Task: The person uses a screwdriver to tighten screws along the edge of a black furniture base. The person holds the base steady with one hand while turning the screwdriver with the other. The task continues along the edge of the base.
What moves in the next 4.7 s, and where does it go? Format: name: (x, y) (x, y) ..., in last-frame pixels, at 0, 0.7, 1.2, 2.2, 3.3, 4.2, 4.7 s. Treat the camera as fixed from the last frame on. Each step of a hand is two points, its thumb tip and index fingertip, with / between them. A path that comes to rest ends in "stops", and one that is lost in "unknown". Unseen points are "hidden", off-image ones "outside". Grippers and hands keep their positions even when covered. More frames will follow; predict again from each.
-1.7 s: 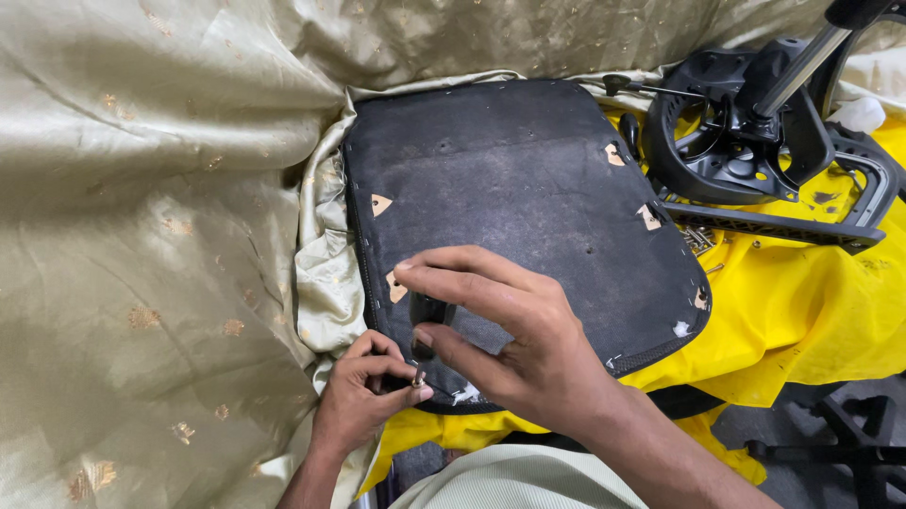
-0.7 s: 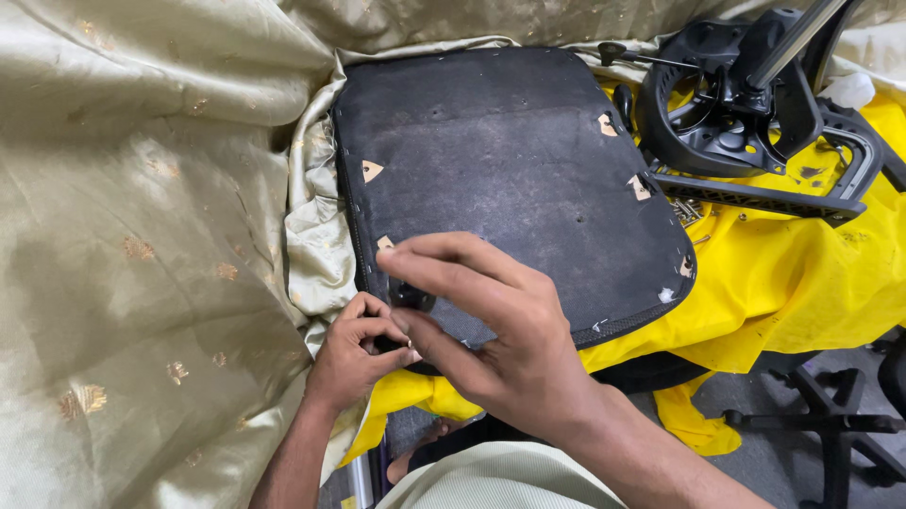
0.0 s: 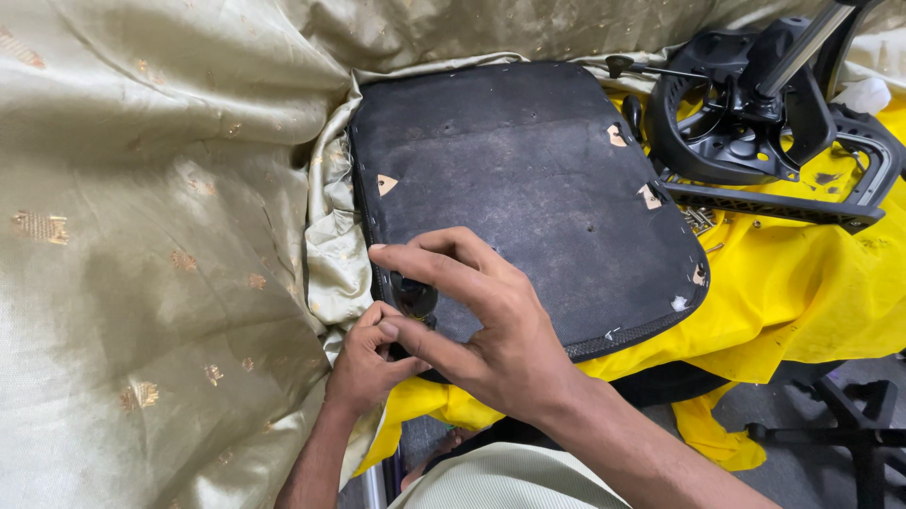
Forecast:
black-handled screwdriver: (413, 298) (431, 267) (427, 284) (464, 295) (441, 278) (411, 303) (443, 279)
left hand: (429, 362)/(419, 347) (435, 364)/(423, 350) (436, 362)/(425, 343) (444, 355)/(441, 344) (441, 351)/(444, 333) (436, 339)/(419, 343) (436, 352)/(438, 338)
right hand: (399, 324)/(382, 251) (414, 279)/(399, 210) (418, 305)/(392, 241) (429, 295)/(409, 253) (423, 282)/(391, 235) (379, 304)/(348, 270) (416, 281)/(392, 249)

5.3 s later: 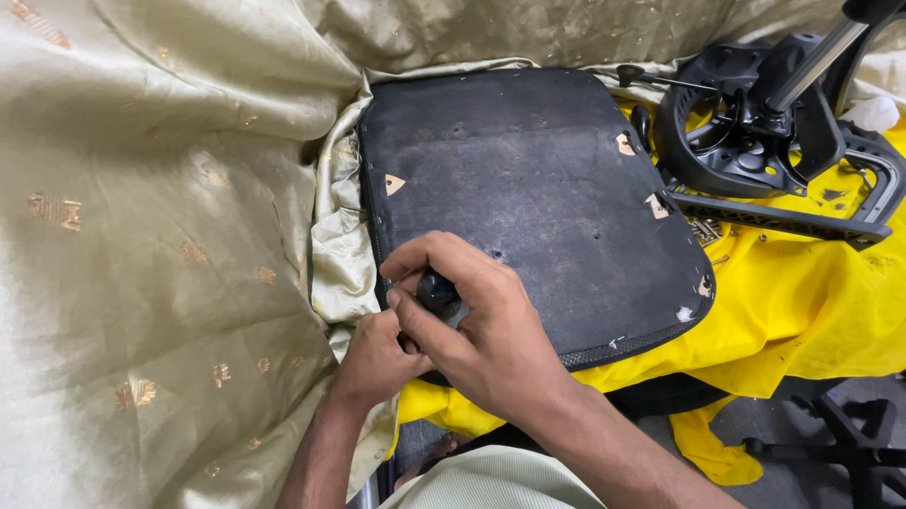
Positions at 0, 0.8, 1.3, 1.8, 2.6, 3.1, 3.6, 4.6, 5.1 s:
black-handled screwdriver: (436, 296) (429, 315) (448, 283) (419, 289) (407, 271) (404, 297) (386, 292) (400, 283) (403, 286)
left hand: (442, 350)/(426, 338) (429, 343)/(414, 345) (448, 349)/(423, 342) (444, 343)/(418, 343) (462, 350)/(433, 340) (447, 363)/(433, 343) (451, 349)/(436, 340) stops
right hand: (403, 303)/(397, 279) (400, 330)/(392, 293) (402, 298)/(420, 237) (394, 302)/(380, 254) (410, 297)/(394, 205) (385, 329)/(364, 275) (368, 321)/(345, 257) (398, 308)/(359, 235) (400, 307)/(351, 238)

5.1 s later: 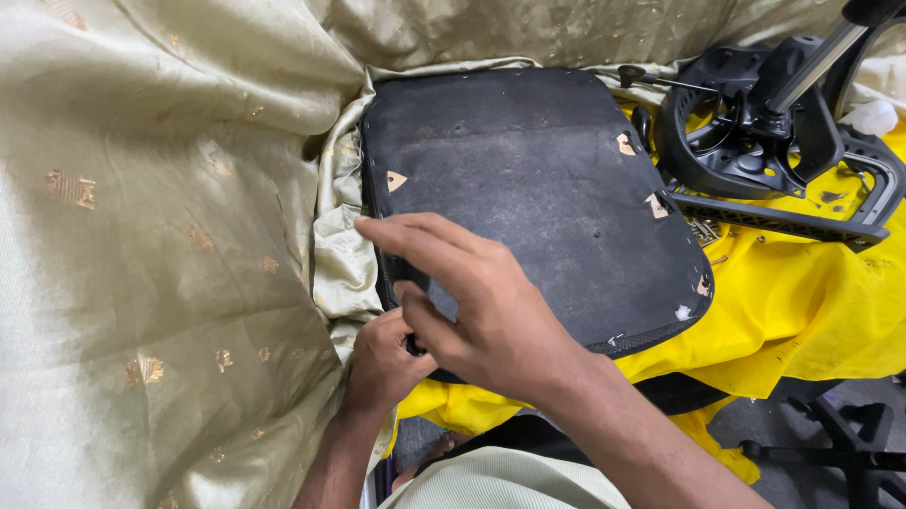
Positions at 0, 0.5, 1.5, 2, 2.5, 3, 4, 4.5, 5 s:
black-handled screwdriver: (411, 276) (420, 281) (453, 275) (453, 270) (456, 280) (448, 280) (452, 286) (465, 302) (457, 314)
left hand: (448, 345)/(431, 332) (446, 340)/(426, 326) (443, 358)/(431, 351) (443, 348)/(424, 338) (441, 346)/(439, 327) (447, 347)/(437, 328) (446, 334)/(428, 323) (435, 350)/(435, 336) (437, 338)/(426, 323)
right hand: (407, 297)/(361, 228) (411, 298)/(379, 233) (417, 280)/(407, 222) (427, 275)/(405, 226) (425, 289)/(401, 247) (413, 283)/(395, 240) (414, 290)/(400, 247) (424, 300)/(418, 271) (398, 322)/(404, 271)

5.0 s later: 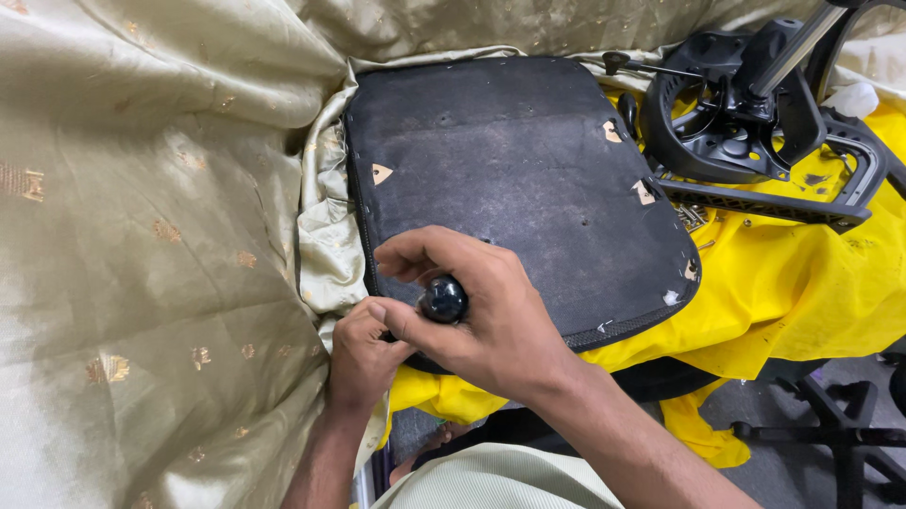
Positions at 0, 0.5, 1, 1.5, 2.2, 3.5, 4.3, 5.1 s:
black-handled screwdriver: (442, 301) (441, 278) (442, 292) (438, 288) (441, 293) (465, 279) (461, 288) (438, 275)
left hand: (428, 329)/(417, 315) (439, 326)/(416, 323) (427, 332)/(417, 324) (429, 333)/(430, 320) (435, 328)/(418, 322) (440, 332)/(406, 315) (434, 331)/(412, 327) (430, 347)/(417, 341)
right hand: (382, 311)/(387, 260) (398, 271)/(387, 243) (384, 294)/(384, 242) (391, 280)/(384, 244) (406, 277)/(389, 257) (433, 293)/(453, 231) (430, 310)/(441, 247) (413, 295)/(408, 227)

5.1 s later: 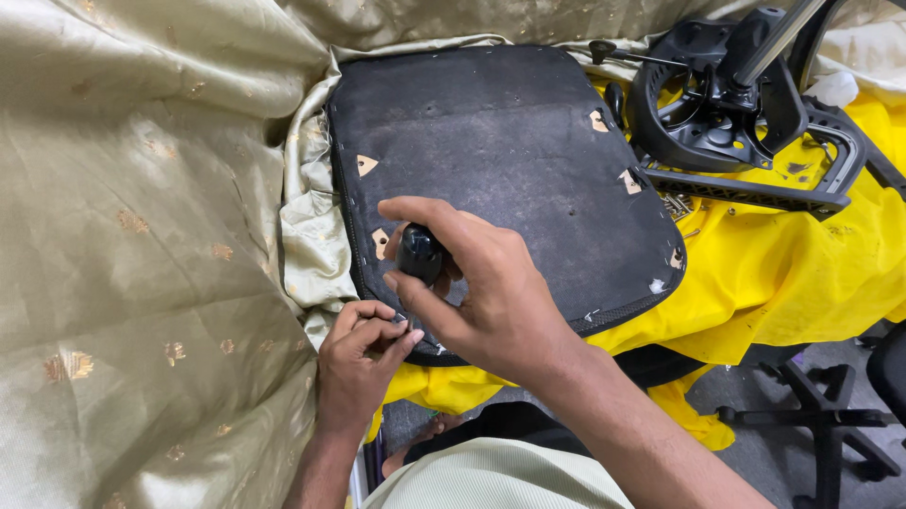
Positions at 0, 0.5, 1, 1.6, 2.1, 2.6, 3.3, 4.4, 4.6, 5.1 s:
black-handled screwdriver: (418, 262) (398, 278) (390, 285) (394, 253) (378, 253) (374, 253) (394, 251) (388, 270) (387, 265) (385, 262)
left hand: (414, 337)/(401, 331) (408, 340)/(395, 329) (400, 331)/(393, 319) (408, 332)/(390, 336) (411, 334)/(406, 313) (418, 334)/(397, 327) (421, 332)/(401, 314) (441, 319)/(421, 282) (446, 323)/(420, 289) (428, 309)/(417, 294)
right hand: (393, 281)/(386, 212) (380, 307)/(363, 242) (373, 311)/(355, 246) (364, 268)/(366, 215) (350, 275)/(346, 208) (351, 273)/(344, 214) (373, 265)/(368, 202) (356, 292)/(359, 229) (361, 281)/(353, 216) (360, 289)/(357, 218)

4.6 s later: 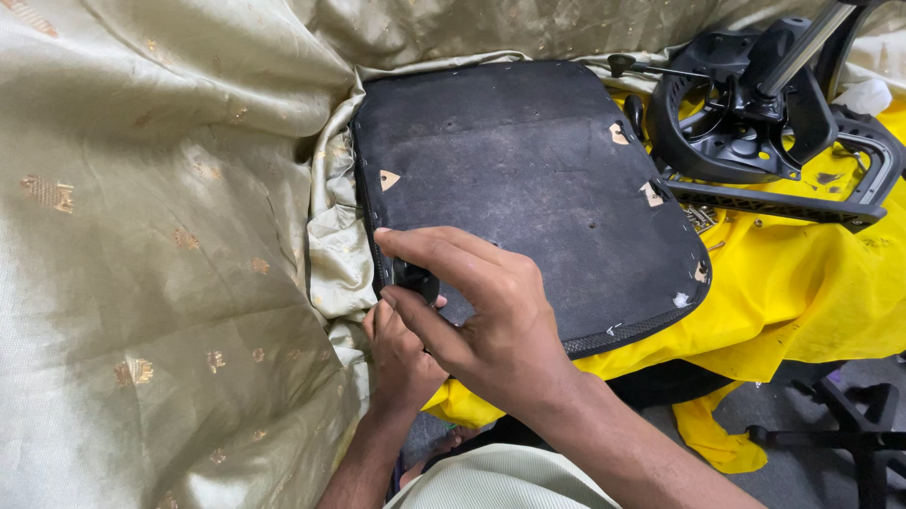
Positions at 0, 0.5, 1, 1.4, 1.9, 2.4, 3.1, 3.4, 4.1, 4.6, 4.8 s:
black-handled screwdriver: (416, 283) (414, 280) (415, 279) (429, 280) (424, 281) (422, 265) (394, 283) (400, 275) (414, 279) (433, 261) (419, 274)
left hand: (467, 336)/(442, 302) (450, 321)/(439, 307) (452, 327)/(441, 304) (452, 330)/(439, 317) (458, 330)/(443, 303) (429, 353)/(417, 339) (442, 350)/(422, 330) (438, 342)/(412, 339) stops
right hand: (391, 298)/(384, 237) (391, 306)/(388, 238) (395, 308)/(393, 235) (411, 306)/(403, 241) (404, 303)/(402, 233) (417, 283)/(401, 222) (375, 308)/(362, 248) (401, 296)/(369, 245) (395, 292)/(378, 252) (410, 271)/(399, 210) (391, 296)/(395, 236)

